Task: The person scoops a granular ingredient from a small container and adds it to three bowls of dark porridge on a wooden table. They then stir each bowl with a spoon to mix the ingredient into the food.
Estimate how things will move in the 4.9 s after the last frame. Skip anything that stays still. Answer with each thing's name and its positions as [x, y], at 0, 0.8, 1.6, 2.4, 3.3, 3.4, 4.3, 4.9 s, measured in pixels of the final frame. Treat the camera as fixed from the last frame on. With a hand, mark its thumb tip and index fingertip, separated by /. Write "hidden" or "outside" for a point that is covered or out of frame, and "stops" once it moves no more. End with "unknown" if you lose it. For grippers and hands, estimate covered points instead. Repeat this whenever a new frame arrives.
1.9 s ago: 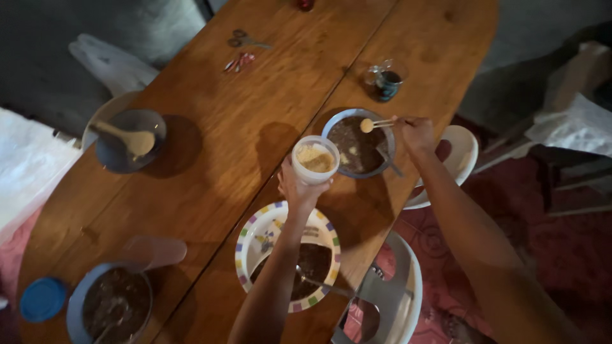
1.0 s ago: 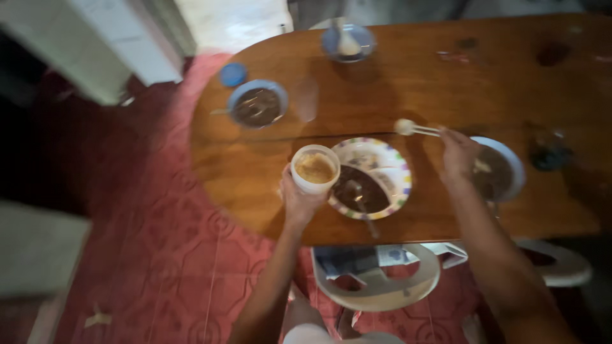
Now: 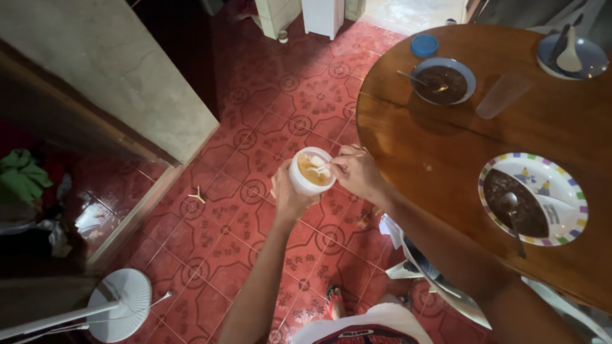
small white container of yellow powder: [313, 171] [463, 181] [589, 215] [530, 183] [542, 208] [546, 213] [578, 170] [545, 175]
small white plastic scoop: [322, 168] [466, 181] outside outside [542, 210] [542, 214] [570, 165] [539, 173]
metal spoon: outside outside outside outside outside outside [599, 273] outside
left hand: [320, 192]/[293, 161] [453, 205]/[436, 159] [569, 240]/[550, 190] [508, 210]/[506, 165] [512, 234]/[531, 193] [516, 240]/[537, 202] [569, 197]/[553, 157] [532, 203]/[502, 166]
right hand: [330, 165]/[331, 165] [491, 177]/[482, 181] outside outside [550, 214]/[551, 212] [547, 217]/[541, 216] [592, 272]/[592, 285] outside

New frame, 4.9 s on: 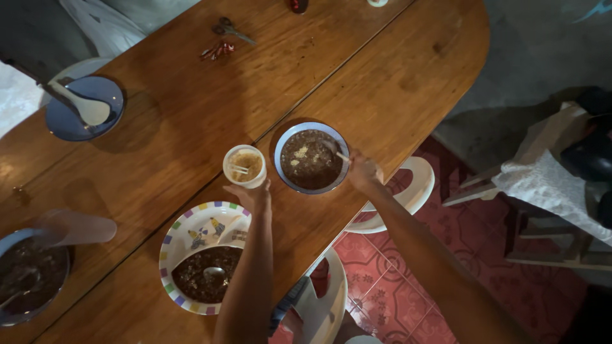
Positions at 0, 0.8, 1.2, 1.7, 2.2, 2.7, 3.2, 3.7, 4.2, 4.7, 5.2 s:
metal spoon: [339, 155] [325, 167] [337, 163] [340, 160] [334, 169] [327, 178] [323, 183] [327, 182] [335, 176] [340, 156] [328, 151]
left hand: [268, 180]/[223, 185] [300, 241]/[288, 213] [297, 238]/[284, 211] [296, 237]/[289, 231] [297, 236]/[287, 226] [299, 235]/[280, 217] stops
right hand: [350, 162]/[351, 157] [336, 169]/[337, 168] [350, 167]/[353, 164] [353, 173]/[354, 168] [349, 179]/[350, 174] [343, 185]/[342, 181] [340, 190]/[339, 186] [343, 189]/[343, 188] [344, 178]/[348, 178] [351, 163]/[353, 162] [344, 163]/[345, 158]

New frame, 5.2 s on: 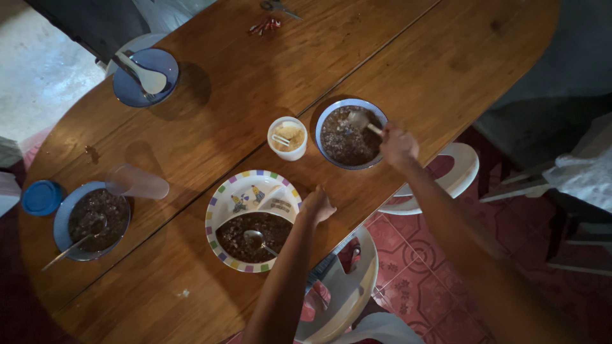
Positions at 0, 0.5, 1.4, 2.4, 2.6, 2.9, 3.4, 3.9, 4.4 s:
metal spoon: [370, 126] [359, 133] [375, 135] [378, 113] [376, 115] [352, 136] [362, 135] [374, 135] [377, 133]
right hand: [386, 138]/[387, 134] [375, 141]/[376, 139] [387, 137]/[388, 137] [395, 119]/[393, 117] [391, 120]/[392, 119] [368, 135]/[368, 134] [375, 136]/[376, 136] [389, 139]/[389, 139] [393, 140]/[393, 139]

